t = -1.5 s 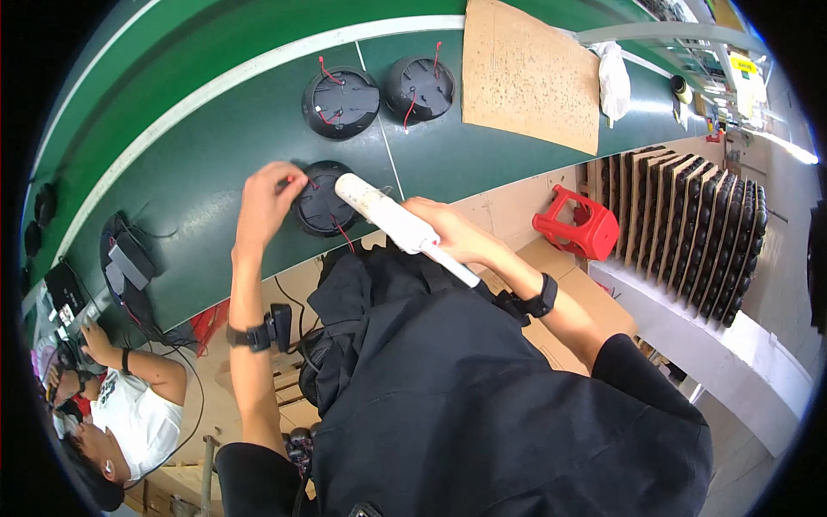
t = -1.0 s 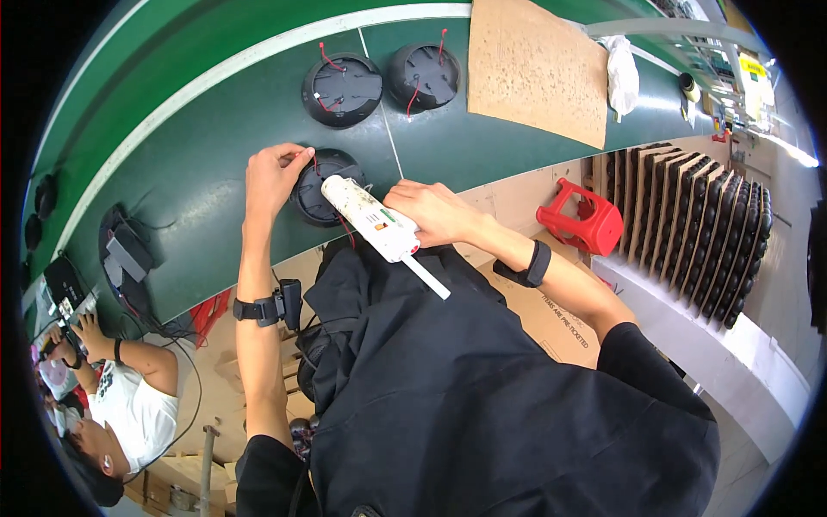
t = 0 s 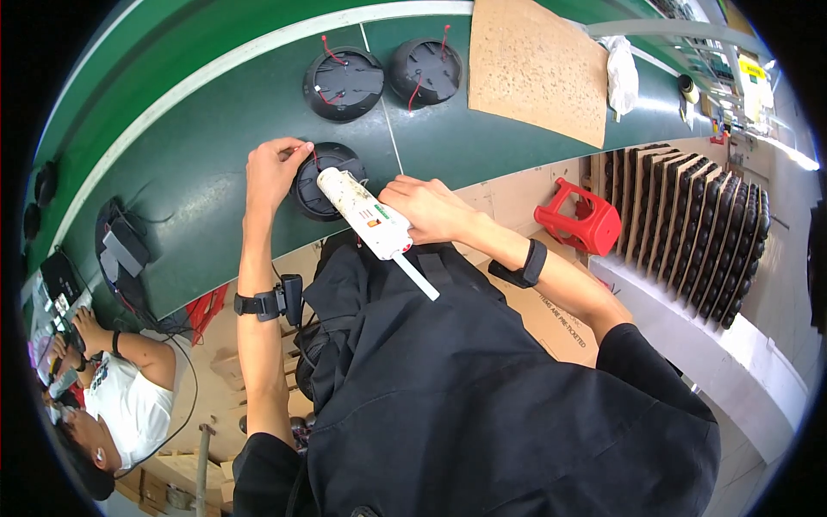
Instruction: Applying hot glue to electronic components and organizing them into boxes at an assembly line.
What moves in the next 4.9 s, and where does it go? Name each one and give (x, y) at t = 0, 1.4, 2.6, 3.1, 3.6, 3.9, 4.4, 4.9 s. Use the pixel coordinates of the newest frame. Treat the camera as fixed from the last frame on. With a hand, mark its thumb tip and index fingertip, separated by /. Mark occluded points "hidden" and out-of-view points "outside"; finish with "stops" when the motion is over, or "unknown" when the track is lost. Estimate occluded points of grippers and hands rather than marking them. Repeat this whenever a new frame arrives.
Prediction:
white hot glue gun: (367, 216) (382, 206) (376, 214) (389, 198) (445, 176) (511, 163) (545, 138) (541, 114)
black round housing with red wires: (328, 181) (328, 181) (328, 181) (328, 181) (334, 162) (379, 158) (443, 100) (437, 92)
left hand: (310, 146)/(303, 147) (287, 168)/(275, 161) (291, 168)/(294, 177) (292, 204)/(287, 177) (328, 212)/(304, 138) (360, 207)/(345, 130) (433, 145)/(395, 85) (349, 120)/(328, 113)
right hand: (401, 226)/(392, 206) (403, 235)/(397, 204) (401, 232)/(400, 208) (410, 222)/(405, 200) (458, 209)/(448, 196) (504, 193)/(497, 178) (541, 164)/(531, 149) (533, 137)/(530, 128)

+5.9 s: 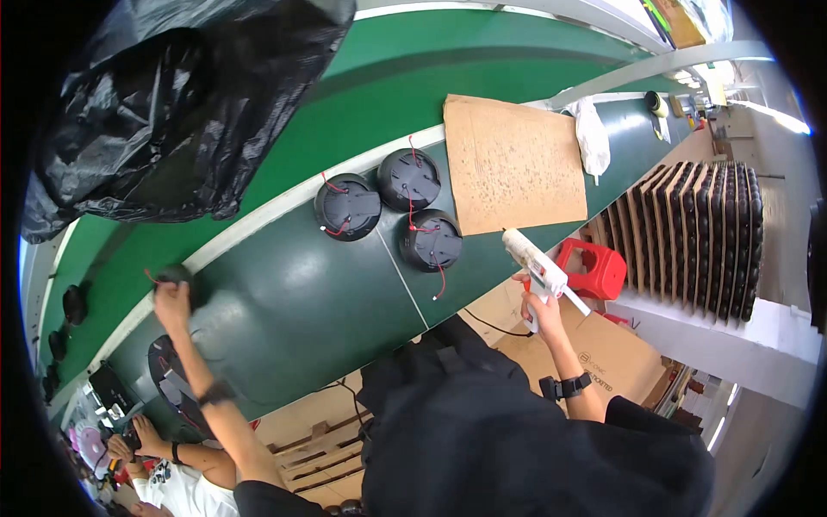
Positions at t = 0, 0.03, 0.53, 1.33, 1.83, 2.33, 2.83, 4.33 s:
white hot glue gun: (538, 265) (538, 266) (465, 309) (426, 340) (418, 342) (420, 340) (431, 334) (426, 339)
black round housing with red wires: (174, 283) (196, 284) (350, 313) (374, 327) stops
left hand: (188, 278)/(183, 284) (201, 284)/(197, 291) (341, 326)/(318, 295) (368, 333)/(367, 324) (362, 298)/(360, 291) (359, 340)/(359, 334) (334, 297)/(323, 283) (364, 337)/(362, 352)
right hand: (527, 296)/(526, 282) (525, 297)/(524, 283) (479, 336)/(466, 313) (459, 346)/(441, 330) (445, 347)/(433, 331) (452, 344)/(436, 327) (457, 348)/(439, 327) (451, 346)/(443, 327)

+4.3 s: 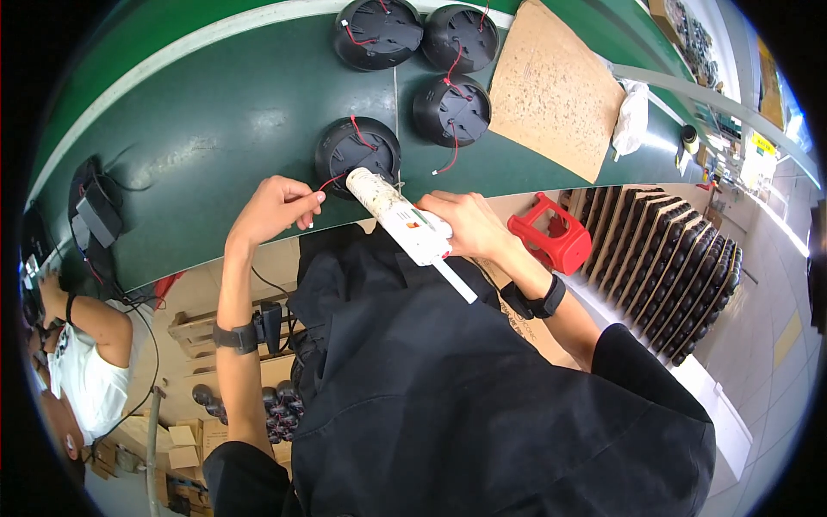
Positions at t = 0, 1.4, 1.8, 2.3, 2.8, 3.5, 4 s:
white hot glue gun: (402, 218) (516, 77) (532, 68) stops
black round housing with red wires: (452, 110) (452, 110) (439, 121) (422, 232) (237, 363) (212, 388) (211, 387)
black round housing with red wires: (358, 155) (374, 157) (363, 276) (318, 384) (307, 377) (231, 386) (232, 383)
left hand: (323, 193)/(313, 214) (371, 181)/(304, 146) (389, 246)/(316, 245) (331, 351)/(307, 375) (314, 352)/(312, 371) (229, 368)/(245, 388) (287, 329)/(283, 327)
right hand: (427, 239)/(426, 213) (481, 130)/(507, 83) (427, 128)/(452, 59) (425, 223)/(408, 169) (251, 345)/(212, 350) (221, 373)/(204, 385) (217, 360)/(213, 355)

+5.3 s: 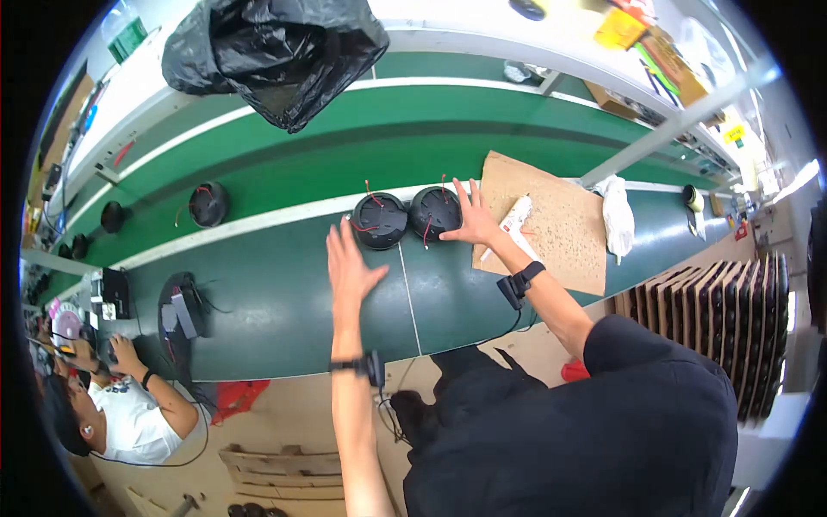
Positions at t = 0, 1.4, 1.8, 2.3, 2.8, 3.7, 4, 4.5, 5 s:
black round housing with red wires: (380, 221) outside (319, 515) (318, 516) (318, 516) hidden hidden hidden hidden
black round housing with red wires: (435, 213) (297, 511) (295, 513) (295, 516) (295, 516) hidden hidden hidden hidden
black round housing with red wires: (208, 203) (208, 203) (208, 203) (208, 203) (208, 203) (208, 203) (208, 203) (298, 219) (389, 278)
left hand: (384, 268)/(344, 218) (342, 509)/outside (321, 499)/outside (337, 495)/(349, 513) (373, 481)/(367, 475) (264, 278)/(261, 277) (257, 226)/(249, 213) (307, 238)/(306, 231) (375, 283)/(369, 273)
right hand: (442, 238)/(459, 179) (313, 507)/(276, 501) (308, 507)/(282, 510) (305, 504)/(284, 500) (299, 435)/(291, 427) (513, 273)/(534, 251) (515, 272)/(534, 251) (514, 260)/(529, 238) (512, 252)/(524, 243)

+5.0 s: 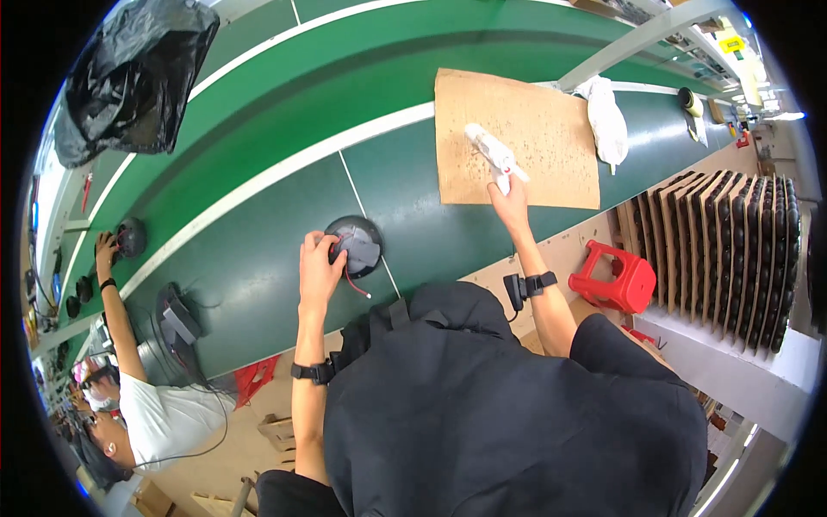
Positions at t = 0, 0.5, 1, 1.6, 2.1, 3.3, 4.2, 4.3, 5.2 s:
white hot glue gun: (495, 155) (443, 263) (420, 297) (415, 300) (424, 295) (410, 289) (413, 274) (414, 274) (464, 211)
black round housing with red wires: (353, 246) (383, 272) (383, 272) (383, 272) (383, 272) (383, 272) (383, 272) (383, 272) (368, 273)
left hand: (342, 252)/(334, 242) (367, 265)/(363, 263) (378, 241)/(371, 244) (370, 250)/(365, 253) (355, 277)/(342, 266) (361, 236)/(362, 248) (354, 275)/(349, 255) (365, 283)/(353, 249) (395, 293)/(342, 258)
right hand: (489, 185)/(502, 173) (453, 290)/(434, 272) (436, 320)/(440, 301) (428, 320)/(438, 304) (439, 319)/(439, 297) (429, 311)/(438, 290) (438, 295)/(446, 281) (440, 293)/(446, 281) (490, 236)/(472, 207)

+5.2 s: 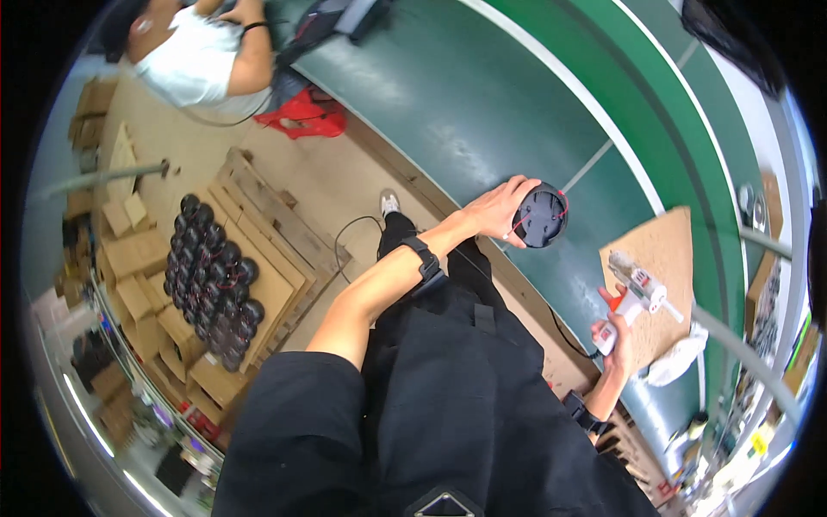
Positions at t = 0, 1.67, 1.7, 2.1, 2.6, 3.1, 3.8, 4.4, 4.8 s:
white hot glue gun: (638, 290) (607, 305) (609, 300) (634, 292) (603, 302) (582, 302) (549, 242) (512, 225) (516, 220)
black round housing with red wires: (539, 215) (258, 298) (258, 298) hidden hidden hidden hidden hidden hidden
black round housing with red wires: outside outside outside outside outside outside (547, 172) (531, 178) (531, 178)
left hand: (520, 246)/(538, 182) (330, 277)/(332, 277) (332, 274)/(335, 275) (384, 149)/(369, 168) outside (489, 14)/(492, 1) (532, 171)/(523, 162) (564, 165)/(554, 159) (552, 157)/(550, 156)
right hand: (611, 315)/(619, 288) (585, 309)/(599, 302) (588, 307)/(604, 301) (615, 291)/(623, 291) (577, 305)/(588, 300) (552, 309)/(565, 302) (534, 271)/(552, 250) (503, 256)/(522, 247) (502, 248)/(523, 242)

